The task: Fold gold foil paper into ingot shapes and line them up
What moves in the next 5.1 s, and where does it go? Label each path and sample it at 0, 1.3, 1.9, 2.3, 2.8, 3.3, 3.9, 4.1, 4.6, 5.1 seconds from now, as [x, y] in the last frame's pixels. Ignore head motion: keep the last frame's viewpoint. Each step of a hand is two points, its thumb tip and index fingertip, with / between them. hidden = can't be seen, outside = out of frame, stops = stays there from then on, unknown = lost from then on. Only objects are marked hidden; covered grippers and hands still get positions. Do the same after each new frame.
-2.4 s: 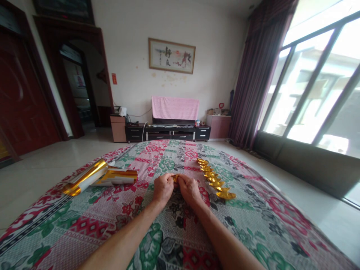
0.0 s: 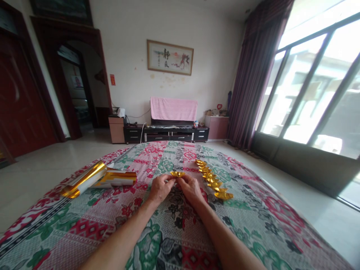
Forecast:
gold foil paper ingot: [178, 174] [177, 173] [180, 177] [191, 191] [214, 206] [228, 205] [227, 203] [227, 203] [226, 202] [229, 204]
left hand: [174, 179]/[175, 179] [170, 182]/[173, 183] [178, 189]/[177, 188] [178, 192]/[185, 179] [203, 202]/[210, 202] [219, 204]/[226, 204] [218, 204]/[225, 203] [218, 204]/[224, 202] [214, 202]/[221, 195] [180, 190]/[185, 186]
right hand: [179, 178]/[176, 180] [185, 177]/[180, 176] [188, 181]/[183, 178] [202, 197]/[196, 195] [226, 209]/[218, 205] [239, 210]/[233, 200] [237, 209]/[231, 199] [237, 209]/[231, 199] [239, 211]/[234, 198] [198, 198]/[190, 192]

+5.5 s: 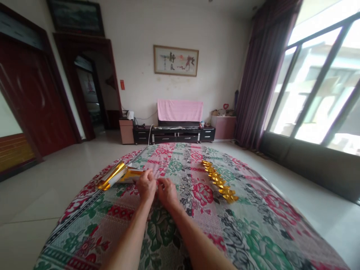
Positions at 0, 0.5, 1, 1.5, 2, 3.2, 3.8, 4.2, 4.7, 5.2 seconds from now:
white-backed gold foil sheet: [139, 173] [138, 173] [159, 174] [164, 178] [168, 179] [183, 182] [178, 179] [178, 179] [176, 179] [175, 181]
left hand: [150, 175]/[153, 169] [143, 178]/[147, 170] [151, 173]/[152, 169] [162, 176]/[162, 171] [165, 176]/[168, 175] [179, 191]/[181, 190] [175, 179]/[176, 176] [175, 180]/[177, 179] [174, 179]/[172, 172] [172, 177]/[173, 181]
right hand: [161, 185]/[157, 181] [152, 179]/[148, 180] [169, 177]/[167, 177] [178, 184]/[173, 182] [177, 181]/[174, 182] [188, 172]/[180, 175] [184, 176]/[180, 172] [187, 173]/[180, 170] [181, 178]/[181, 172] [181, 177]/[179, 174]

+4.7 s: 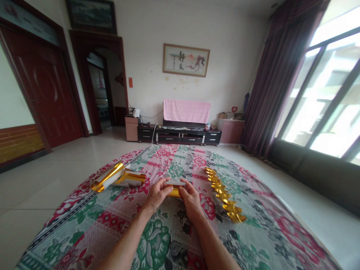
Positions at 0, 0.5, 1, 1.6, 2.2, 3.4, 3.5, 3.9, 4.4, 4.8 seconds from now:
left hand: [172, 187]/[172, 178] [171, 185]/[171, 188] [170, 185]/[171, 189] [171, 185]/[172, 189] [171, 185]/[172, 188] [169, 185]/[170, 186] [168, 184]/[170, 184] [168, 182]/[168, 182] stops
right hand: [180, 187]/[181, 179] [181, 186]/[179, 181] [181, 185]/[180, 182] [182, 185]/[181, 183] [182, 185]/[180, 183] [176, 187]/[173, 185] stops

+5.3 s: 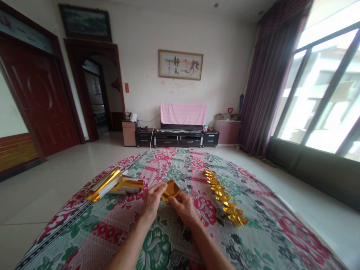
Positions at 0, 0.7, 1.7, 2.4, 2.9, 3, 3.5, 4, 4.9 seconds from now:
left hand: [167, 185]/[167, 184] [166, 185]/[166, 184] [167, 186]/[168, 185] [167, 188]/[168, 187] [170, 192]/[171, 191] [169, 192]/[171, 191] [166, 192]/[170, 183] [173, 198]/[177, 194] [169, 189]/[170, 184]
right hand: [170, 197]/[166, 193] [167, 202]/[166, 200] [176, 192]/[173, 204] [181, 188]/[177, 199] [179, 193]/[179, 185] [179, 194]/[176, 191] [185, 191]/[180, 188] [184, 191]/[179, 188] [179, 191]/[175, 191]

